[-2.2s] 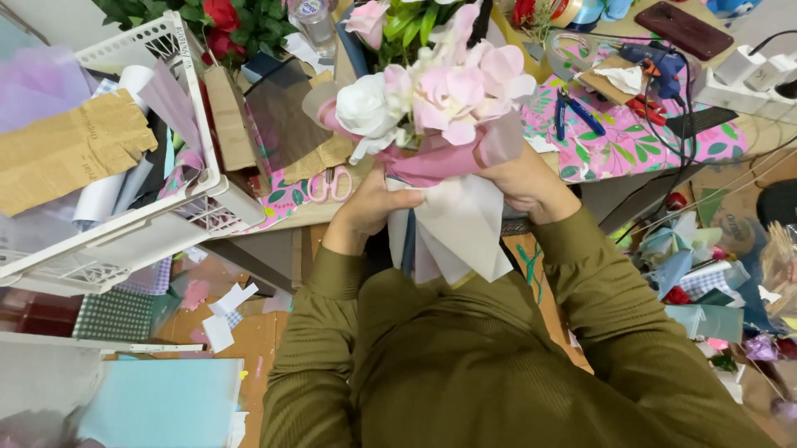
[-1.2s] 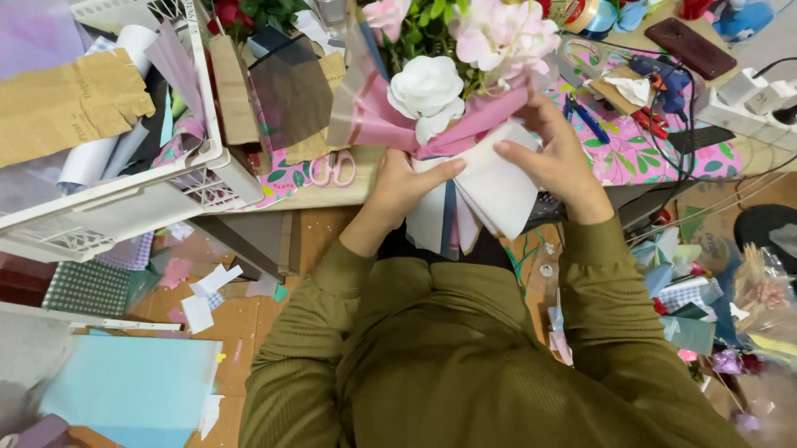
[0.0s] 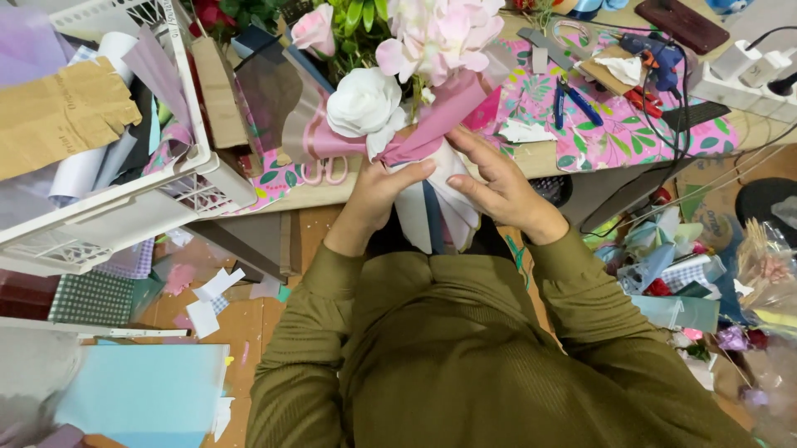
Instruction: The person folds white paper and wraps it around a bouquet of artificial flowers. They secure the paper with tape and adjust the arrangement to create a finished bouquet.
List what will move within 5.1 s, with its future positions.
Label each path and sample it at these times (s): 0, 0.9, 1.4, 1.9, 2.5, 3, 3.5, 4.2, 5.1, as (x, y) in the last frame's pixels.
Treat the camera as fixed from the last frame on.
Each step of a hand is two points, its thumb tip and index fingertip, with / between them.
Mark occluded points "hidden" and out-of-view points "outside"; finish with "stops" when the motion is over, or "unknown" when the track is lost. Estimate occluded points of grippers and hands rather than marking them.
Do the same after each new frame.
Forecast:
artificial flower bouquet in pink and white wrapping: (405, 106) (403, 116) (351, 120) (357, 123) (341, 127) (462, 119) (503, 135) (508, 115) (330, 135)
left hand: (443, 167)/(417, 116) (447, 183)/(429, 143) (409, 153)/(377, 121) (420, 146)/(384, 120) (404, 150)/(372, 126) (488, 176)/(462, 129) (512, 206)/(476, 153) (516, 166)/(492, 124) (387, 154)/(355, 127)
right hand: (451, 180)/(447, 129) (457, 203)/(455, 153) (475, 193)/(477, 145) (497, 155)/(493, 155) (483, 194)/(485, 196) (494, 184)/(501, 150) (498, 196)/(503, 187) (495, 168)/(498, 171) (451, 222)/(461, 210)

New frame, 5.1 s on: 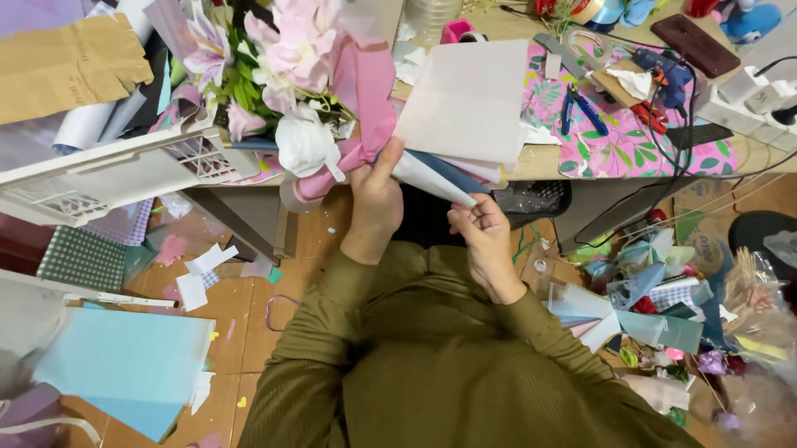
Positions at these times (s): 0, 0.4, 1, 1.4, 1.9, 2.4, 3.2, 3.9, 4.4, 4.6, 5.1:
artificial flower bouquet in pink and white wrapping: (342, 112) (349, 123) (400, 114) (455, 147) (458, 141) (473, 119) (500, 106) (538, 127) (577, 138) (572, 129) (573, 106)
left hand: (397, 134)/(368, 106) (369, 137)/(391, 114) (447, 176)/(406, 139) (473, 212)/(461, 169) (457, 213)/(462, 178) (480, 180)/(464, 126) (501, 155)/(476, 116) (502, 169)/(509, 137) (480, 117)/(472, 119) (515, 141)/(518, 137) (524, 151)/(536, 120)
right hand: (452, 212)/(462, 201) (452, 233)/(462, 232) (494, 185)/(527, 140) (493, 207)/(485, 161) (501, 185)/(495, 145) (483, 147)/(492, 130) (486, 159)/(499, 157) (505, 174)/(504, 171) (550, 163)/(541, 171) (536, 140)/(533, 157) (539, 121)/(535, 135)

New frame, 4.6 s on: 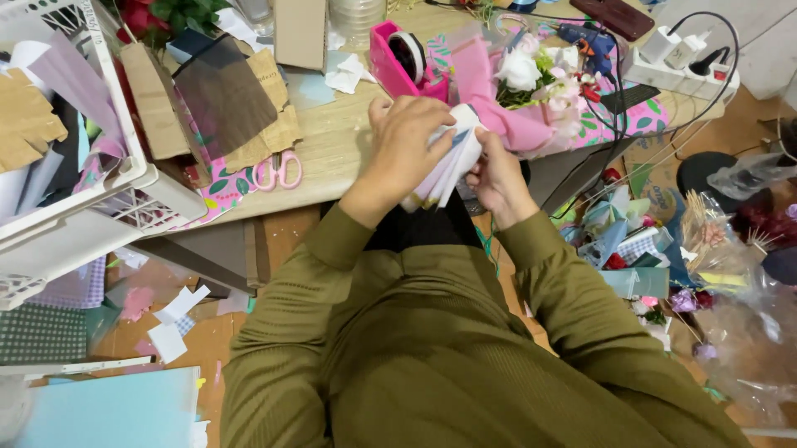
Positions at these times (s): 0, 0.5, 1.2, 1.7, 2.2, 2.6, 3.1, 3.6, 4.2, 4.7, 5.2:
artificial flower bouquet in pink and white wrapping: (504, 112) (502, 89) (483, 98) (473, 96) (475, 90) (472, 92) (467, 95) (460, 98) (465, 94) stops
pink tape dispenser: (407, 66) (407, 66) (407, 66) (407, 66) (407, 66) (407, 66) (407, 66) (406, 36) (410, 36) (402, 38) (402, 41)
left hand: (452, 134)/(454, 129) (466, 141)/(470, 109) (462, 147)/(458, 109) (452, 117)/(449, 111) (445, 101)/(447, 96) (443, 109)/(445, 99) (442, 124)/(445, 94) (452, 140)/(444, 97) (447, 137)/(444, 96) (448, 135)/(444, 92) (450, 136)/(439, 98)
right hand: (475, 128)/(476, 144) (473, 109)/(473, 123) (464, 102)/(461, 127) (470, 116)/(459, 131) (464, 141)/(470, 129) (484, 147)/(483, 136) (433, 69)/(421, 56) (418, 72)/(430, 74) (417, 59)/(426, 63) (430, 57)/(434, 66) (487, 83)/(498, 93)

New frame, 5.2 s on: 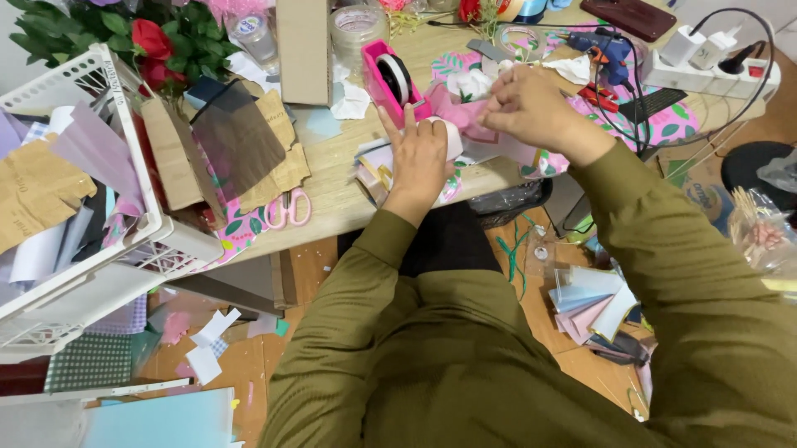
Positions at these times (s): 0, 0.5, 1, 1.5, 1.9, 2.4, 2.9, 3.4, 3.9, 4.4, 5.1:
artificial flower bouquet in pink and white wrapping: (463, 121) (470, 124) (472, 120) (481, 105) (479, 106) (483, 104) (483, 110) stops
strip of clear tape: (471, 126) (491, 171) (478, 171) (464, 158) (459, 149) (462, 146) hidden hidden hidden hidden hidden
left hand: (450, 169)/(436, 132) (444, 162)/(435, 129) (444, 156)/(435, 124) (461, 146)/(441, 116) (468, 144)/(444, 117) (464, 144)/(441, 113) (477, 157)/(445, 132) (444, 133)/(456, 135) (436, 115)/(425, 96) (441, 113)/(433, 88) (436, 108)/(442, 106)
right hand: (479, 119)/(492, 127) (513, 172)/(504, 172) (495, 183)/(490, 182) (475, 167)/(471, 165) (462, 152)/(463, 153) (468, 151)/(459, 153) (455, 119)/(447, 145) (444, 118)/(449, 141) (442, 125)/(456, 142) (455, 135)/(462, 150) (458, 132)/(458, 149)

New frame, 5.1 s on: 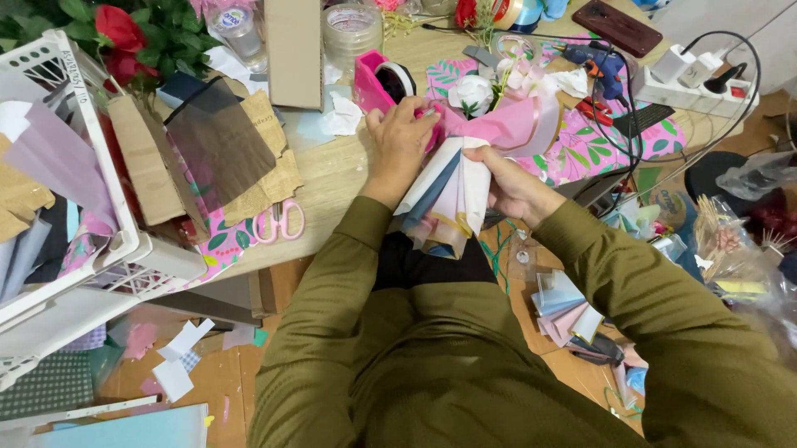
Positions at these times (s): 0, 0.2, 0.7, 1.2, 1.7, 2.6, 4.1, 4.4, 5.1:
artificial flower bouquet in pink and white wrapping: (486, 129) (486, 130) (487, 133) (472, 171) (434, 216) (426, 248) (439, 204) (421, 205) (434, 283)
pink tape dispenser: (390, 88) (391, 89) (387, 90) (377, 129) stops
left hand: (435, 122)/(441, 121) (433, 125)/(438, 124) (431, 127)/(433, 129) (417, 198)/(417, 201) (381, 273)/(388, 274) (410, 297)/(371, 250) (420, 271)/(386, 221) (423, 282)/(383, 230) (409, 308)/(391, 279)
right hand: (459, 149)/(457, 165) (457, 147)/(453, 162) (463, 152)/(457, 165) (468, 224)/(451, 216) (435, 296)/(414, 260) (414, 303)/(424, 257) (436, 269)/(438, 231) (462, 250)/(469, 211) (484, 261)/(455, 250)

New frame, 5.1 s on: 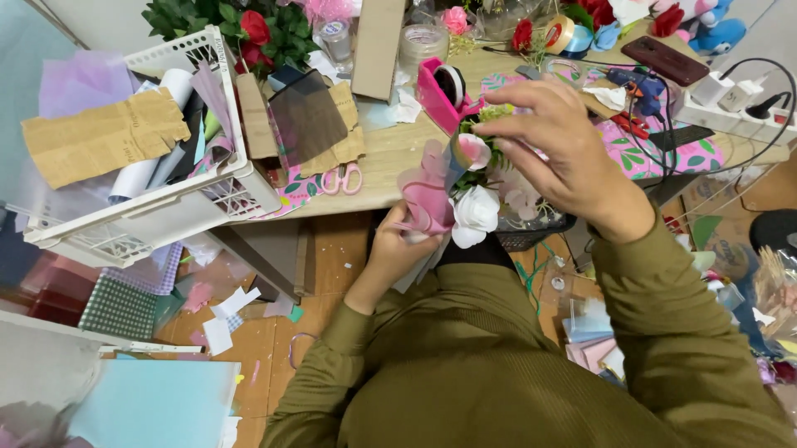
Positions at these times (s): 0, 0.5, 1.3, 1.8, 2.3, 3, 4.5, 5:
artificial flower bouquet in pink and white wrapping: (463, 193) (480, 210) (424, 178) (403, 157) (401, 152) (415, 145) (438, 156) (444, 132)
left hand: (440, 237)/(428, 212) (447, 253)/(443, 231) (416, 232)/(409, 200) (403, 212)/(401, 194) (397, 202)/(391, 188) (425, 202)/(407, 173) (442, 223)/(418, 189) (444, 183)/(433, 167)
right hand: (500, 139)/(480, 128) (463, 167)/(459, 173) (493, 147)/(490, 152) (502, 97)/(497, 84) (503, 114)/(504, 98) (428, 219)/(437, 183) (503, 184)/(513, 155) (514, 97)/(513, 119)

